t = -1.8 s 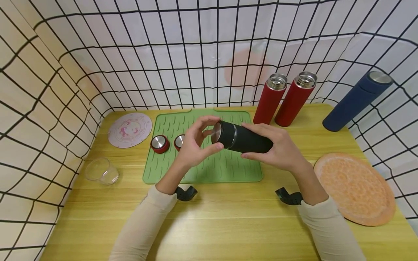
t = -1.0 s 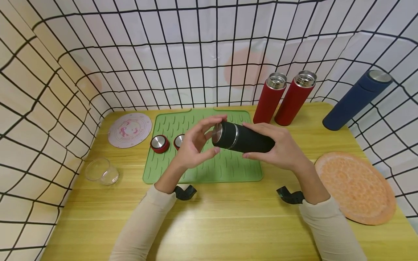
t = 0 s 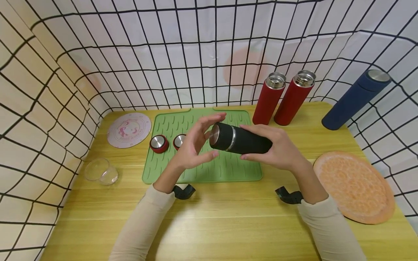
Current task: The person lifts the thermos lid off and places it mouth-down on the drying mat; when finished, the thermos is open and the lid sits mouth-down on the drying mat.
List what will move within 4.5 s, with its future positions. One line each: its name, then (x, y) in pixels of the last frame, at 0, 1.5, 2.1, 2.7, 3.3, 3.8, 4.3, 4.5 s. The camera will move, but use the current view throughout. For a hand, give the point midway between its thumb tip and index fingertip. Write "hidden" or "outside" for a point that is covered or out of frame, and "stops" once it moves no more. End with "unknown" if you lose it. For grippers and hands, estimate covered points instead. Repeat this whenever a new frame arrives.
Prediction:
black thermos body: (252, 141) (314, 106) (324, 99) (314, 98) stops
black thermos lid with steel top: (221, 136) (210, 133) (209, 141) stops
left hand: (224, 134) (217, 130) (217, 138) (215, 140) (216, 139) (216, 138) stops
right hand: (245, 143) (318, 101) (332, 91) (325, 89) (323, 92) (328, 99) (339, 104) (346, 104)

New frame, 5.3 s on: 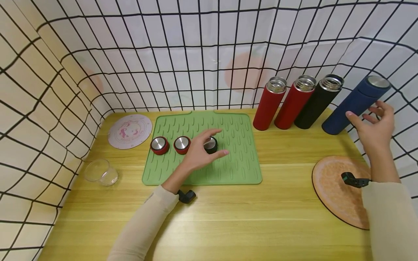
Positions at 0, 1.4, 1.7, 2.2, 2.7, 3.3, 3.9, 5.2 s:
blue thermos body: (349, 111) (303, 133) (281, 139) (261, 144) (258, 147) (254, 150) (253, 141) (252, 139)
blue thermos lid with steel top: (375, 86) (309, 99) (277, 107) (239, 127) (233, 133) (226, 134) (230, 129) (229, 128)
left hand: (228, 140) (237, 132) (241, 131) (241, 129) (239, 130) (233, 131) (235, 128) (233, 123)
right hand: (364, 107) (309, 117) (285, 123) (257, 136) (251, 141) stops

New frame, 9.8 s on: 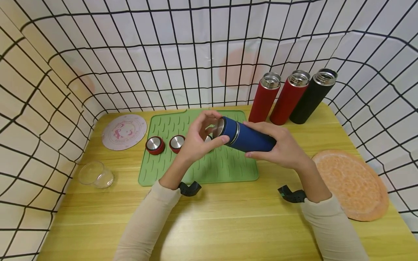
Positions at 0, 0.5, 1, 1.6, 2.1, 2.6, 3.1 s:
blue thermos body: (255, 140) (256, 140) (253, 138) (280, 127) (329, 109) (343, 102) (337, 99)
blue thermos lid with steel top: (225, 129) (226, 129) (226, 127) (221, 125) (227, 133) (231, 140) (233, 143)
left hand: (227, 126) (229, 129) (228, 125) (224, 123) (234, 131) (238, 138) (238, 141)
right hand: (249, 140) (250, 140) (249, 137) (279, 124) (333, 105) (352, 95) (346, 93)

